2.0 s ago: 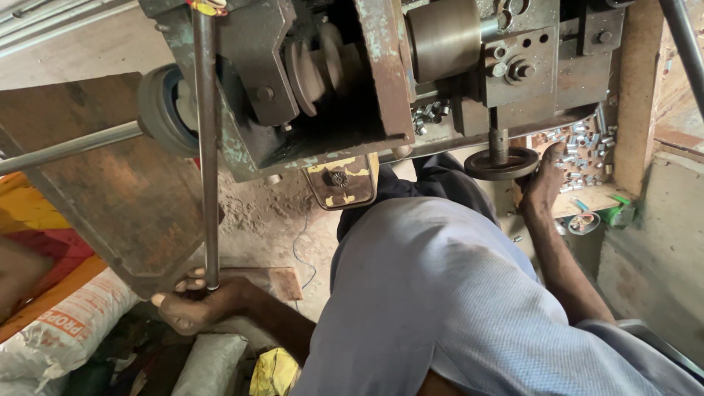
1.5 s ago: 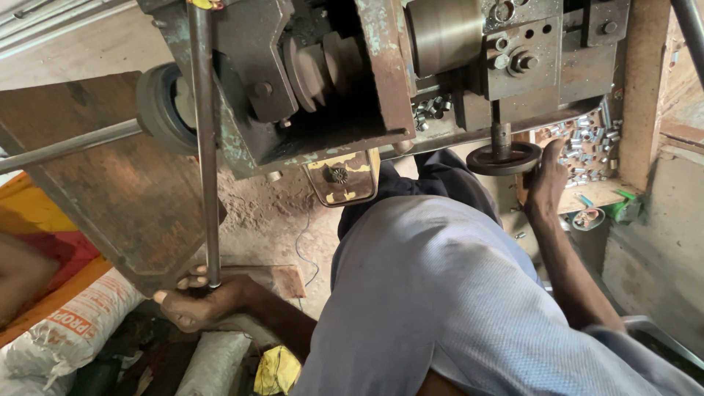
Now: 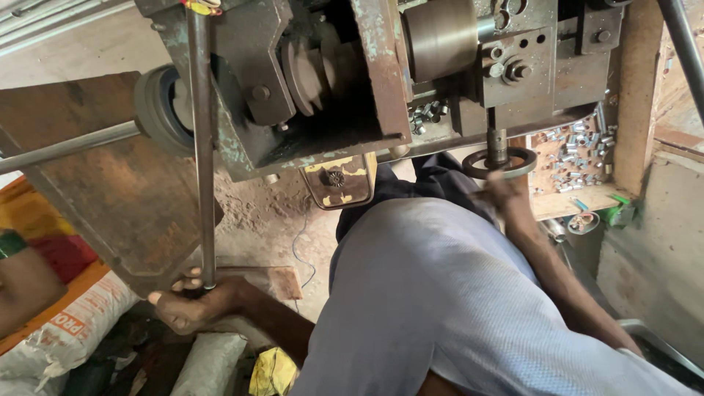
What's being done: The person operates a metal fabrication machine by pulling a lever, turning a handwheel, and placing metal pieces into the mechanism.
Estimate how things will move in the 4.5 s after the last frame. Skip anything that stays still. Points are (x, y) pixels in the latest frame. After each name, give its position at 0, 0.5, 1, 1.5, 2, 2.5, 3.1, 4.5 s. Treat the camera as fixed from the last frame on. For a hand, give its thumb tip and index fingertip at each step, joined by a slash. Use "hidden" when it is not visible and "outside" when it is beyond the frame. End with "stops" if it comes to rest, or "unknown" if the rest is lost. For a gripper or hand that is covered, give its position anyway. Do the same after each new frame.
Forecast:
left hand: (178, 278)/(187, 292) (182, 277)/(185, 289) (191, 280)/(161, 298) (185, 276)/(151, 300) (181, 276)/(143, 291) (184, 281)/(155, 299) (185, 277)/(149, 301) (187, 276)/(149, 301)
right hand: (491, 176)/(482, 180) (566, 147)/(521, 164) (486, 175)/(482, 183) (485, 177)/(478, 179) (484, 194)/(477, 196) (539, 157)/(505, 168) (563, 148)/(517, 158) (505, 167)/(497, 158)

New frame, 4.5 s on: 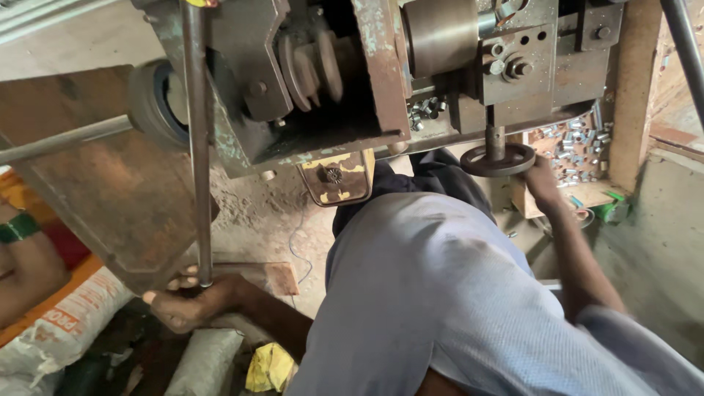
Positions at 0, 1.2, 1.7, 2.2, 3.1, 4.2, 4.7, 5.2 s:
left hand: (184, 273)/(145, 298) (182, 272)/(149, 290) (188, 270)/(156, 294) (181, 273)/(144, 294) (176, 275)/(177, 288) (199, 277)/(169, 308) (176, 279)/(152, 292) (180, 277)/(145, 300)
right hand: (505, 165)/(497, 156) (490, 168)/(478, 181) (483, 185)/(479, 187) (497, 185)/(483, 190) (561, 145)/(518, 159) (490, 168)/(480, 158) (517, 165)/(512, 154) (557, 147)/(515, 153)

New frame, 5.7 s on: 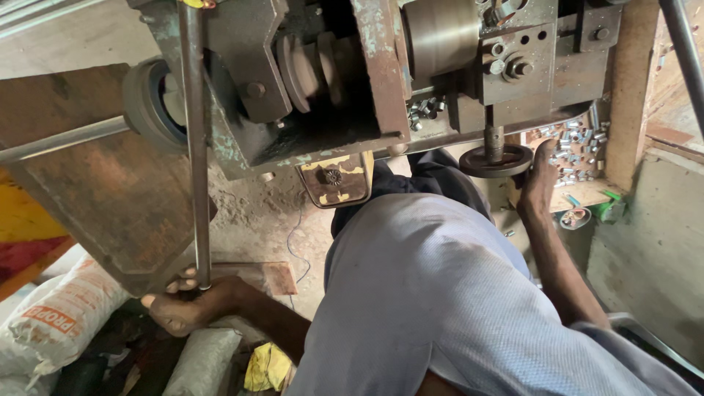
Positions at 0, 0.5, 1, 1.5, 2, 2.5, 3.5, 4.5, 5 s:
left hand: (171, 281)/(155, 290) (177, 280)/(147, 298) (172, 279)/(137, 292) (165, 273)/(166, 285) stops
right hand: (557, 141)/(513, 159) (516, 181)/(501, 174) (470, 167)/(469, 164) (467, 182)/(465, 184) (553, 145)/(511, 160) (512, 157)/(494, 173) (468, 183)/(463, 187) (556, 143)/(510, 150) (474, 168)/(475, 166)

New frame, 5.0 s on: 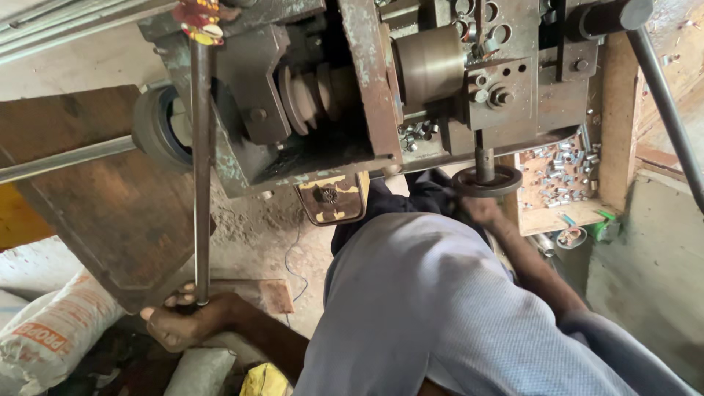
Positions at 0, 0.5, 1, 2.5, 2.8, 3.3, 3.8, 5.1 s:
long steel lever with rag tied on: (202, 171) (200, 167) (196, 171) (250, 151) (242, 171) (188, 208) (204, 166) (189, 185)
black metal handwheel: (486, 180) (483, 174) (486, 175) (511, 210) (501, 212) (454, 192) stops
left hand: (170, 293)/(163, 302) (184, 290)/(157, 316) (161, 295)/(168, 306) (194, 285)/(207, 277) (198, 289)/(221, 282) (247, 292)/(223, 283) (271, 261)/(255, 249) (261, 228)/(240, 226)
right hand: (469, 185)/(469, 183) (461, 179)/(464, 178) (502, 185)/(491, 173) (502, 182)/(500, 176) (479, 168)/(478, 163) (463, 154)/(459, 147) (456, 147)/(460, 152) (425, 202)/(430, 192)

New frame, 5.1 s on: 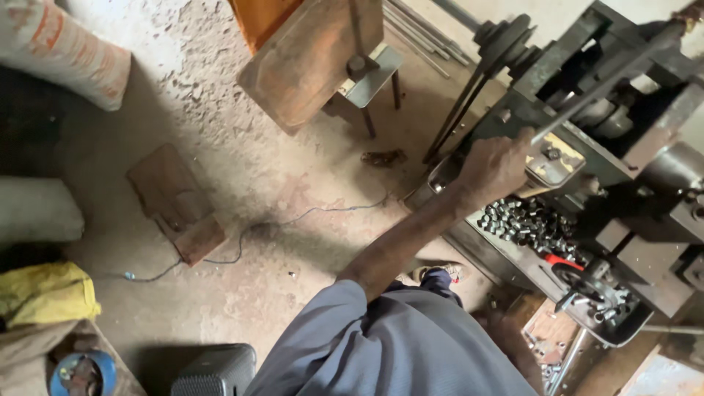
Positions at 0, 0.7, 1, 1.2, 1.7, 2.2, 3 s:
long steel lever with rag tied on: (603, 88) (576, 89) (567, 104) (565, 103) (548, 114) (558, 107) (539, 124)
left hand: (526, 150)/(527, 133) (504, 147)/(518, 116) (503, 150)/(521, 128) (498, 148)/(516, 126) (485, 151)/(502, 139) (479, 156)/(500, 133) (481, 167)/(491, 152)
right hand: (491, 287)/(493, 289) (481, 291)/(484, 288) (467, 308)/(470, 305) (432, 313)/(436, 312) (435, 308)/(437, 311) (485, 317)/(491, 323) (670, 273)/(679, 275)

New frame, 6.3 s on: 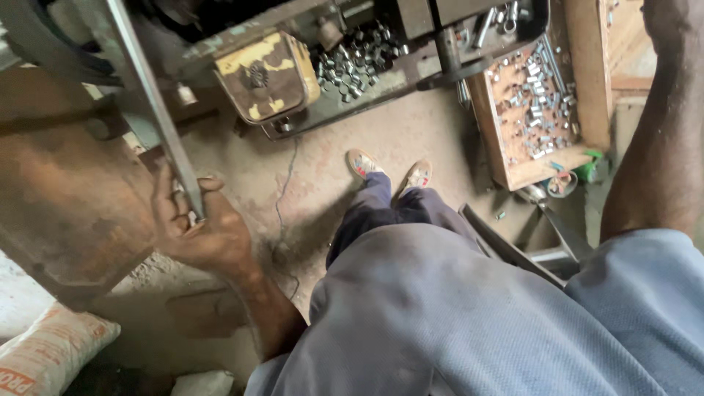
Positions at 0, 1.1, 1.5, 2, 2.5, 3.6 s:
long steel lever with rag tied on: (148, 93) (111, 6) (115, 26) (125, 34) (115, 24) (121, 38)
left hand: (198, 186)/(160, 162) (188, 158)/(179, 148) (196, 168)/(185, 155) (201, 165)/(181, 159) (196, 164)/(185, 157) (190, 171)/(181, 163)

